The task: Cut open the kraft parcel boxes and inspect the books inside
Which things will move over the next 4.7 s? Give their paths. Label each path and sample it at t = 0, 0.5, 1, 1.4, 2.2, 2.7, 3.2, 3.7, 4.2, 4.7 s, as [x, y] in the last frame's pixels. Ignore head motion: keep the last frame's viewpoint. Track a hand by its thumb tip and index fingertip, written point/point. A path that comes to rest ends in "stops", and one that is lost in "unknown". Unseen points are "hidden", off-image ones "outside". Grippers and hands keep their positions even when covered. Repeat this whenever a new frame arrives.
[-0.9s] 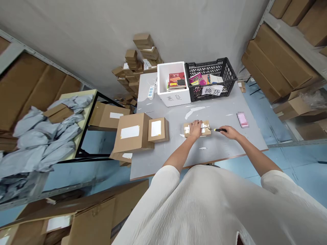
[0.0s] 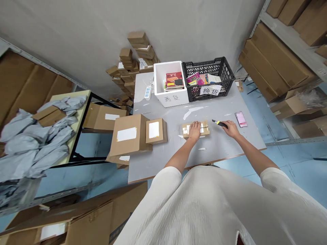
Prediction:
small oblong kraft parcel box: [196, 129] [196, 130] [194, 132] [192, 132] [188, 131] stops
black and yellow utility knife: [221, 124] [202, 121] [201, 127] [202, 125] [206, 130] [207, 133] [209, 128] [209, 133] [210, 137] [210, 140]
left hand: [198, 130]/[201, 123] [195, 136]/[195, 131] [188, 134]/[190, 131] [197, 134]/[191, 127] [193, 138]/[196, 127] [192, 138]/[196, 129] [191, 140]/[196, 132] stops
right hand: [222, 127]/[221, 122] [204, 124]/[202, 120] [201, 130]/[201, 128] [202, 128]/[203, 127] [202, 128]/[205, 128] [205, 131]/[206, 132] [210, 130]/[209, 130] [209, 135]/[211, 136] [208, 137]/[210, 139] [207, 139]/[209, 140]

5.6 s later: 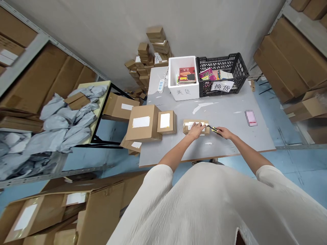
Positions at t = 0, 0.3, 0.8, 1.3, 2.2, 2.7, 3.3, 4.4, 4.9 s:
black and yellow utility knife: [216, 130] [217, 126] [218, 131] [216, 129] [221, 124] [225, 127] stops
left hand: [200, 134]/[205, 127] [202, 132]/[205, 124] [201, 127]/[203, 121] [201, 125]/[203, 121] [201, 131]/[201, 124] [201, 134]/[199, 126] [199, 132]/[199, 126] [192, 133]/[190, 123] [191, 135]/[192, 137]
right hand: [215, 131]/[214, 132] [216, 128]/[217, 129] [218, 132]/[215, 129] [217, 131]/[215, 127] [222, 129]/[222, 124] [226, 133]/[227, 130] [214, 127]/[214, 122] [207, 124]/[207, 118] [207, 120]/[207, 118]

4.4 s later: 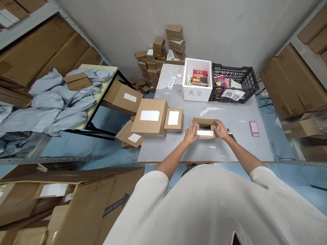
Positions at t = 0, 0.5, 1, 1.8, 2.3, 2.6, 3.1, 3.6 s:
left hand: [199, 135]/[198, 124] [198, 136]/[199, 138] [197, 141]/[198, 131] [196, 140]/[195, 121] stops
right hand: [215, 128]/[214, 122] [215, 124]/[214, 123] [210, 131]/[213, 123] [221, 130]/[220, 123] [212, 130]/[207, 127] [201, 135]/[199, 135] stops

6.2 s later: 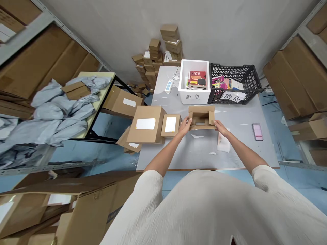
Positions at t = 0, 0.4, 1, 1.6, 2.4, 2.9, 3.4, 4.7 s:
small oblong kraft parcel box: [201, 118] [198, 110] stops
white foam wrapping sleeve: [223, 142] [223, 142] [223, 142] [223, 139] [215, 139] [211, 138] [212, 139] [209, 139]
right hand: [214, 121]/[212, 120] [210, 113]/[208, 112] [223, 118]/[219, 119] [226, 143]/[225, 140] [224, 140]/[222, 138] [219, 142]/[220, 139] [222, 143]/[221, 141] [231, 134]/[232, 135]

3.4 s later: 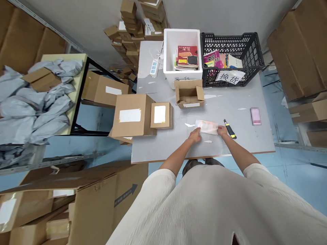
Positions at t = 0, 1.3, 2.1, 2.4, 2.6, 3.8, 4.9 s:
white foam wrapping sleeve: [207, 127] [204, 127] [201, 128] [204, 129] [203, 126] [191, 91] [190, 92]
small pink illustrated book: hidden [221, 124] [214, 129] [217, 134] [216, 135] [211, 130] [202, 123]
left hand: [200, 137]/[201, 128] [196, 140]/[196, 131] [201, 131]/[202, 125] [203, 132]/[203, 128] [197, 130]/[200, 128] [184, 95]/[186, 91] [199, 124]/[197, 124]
right hand: [218, 130]/[216, 128] [227, 121]/[228, 122] [219, 122]/[218, 123] [221, 127]/[222, 128] [221, 128]/[221, 129] [216, 123]/[216, 124] [207, 126]/[208, 124]

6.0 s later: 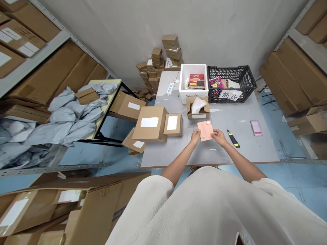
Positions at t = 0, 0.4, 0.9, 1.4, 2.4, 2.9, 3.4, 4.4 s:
small pink illustrated book: [205, 131] [204, 129] [203, 131] [214, 122] [215, 83] stops
left hand: [202, 129]/[202, 131] [206, 129]/[205, 131] [199, 128]/[199, 131] [212, 129]/[211, 129] [212, 101]/[209, 95] [205, 106]/[205, 101] [192, 117]/[192, 110] [196, 118]/[195, 114]
right hand: [210, 133]/[211, 132] [206, 136]/[204, 134] [208, 136]/[209, 134] [219, 127]/[220, 127] [220, 101]/[219, 99] [214, 107]/[213, 106] [203, 109]/[204, 105] [204, 112]/[205, 112]

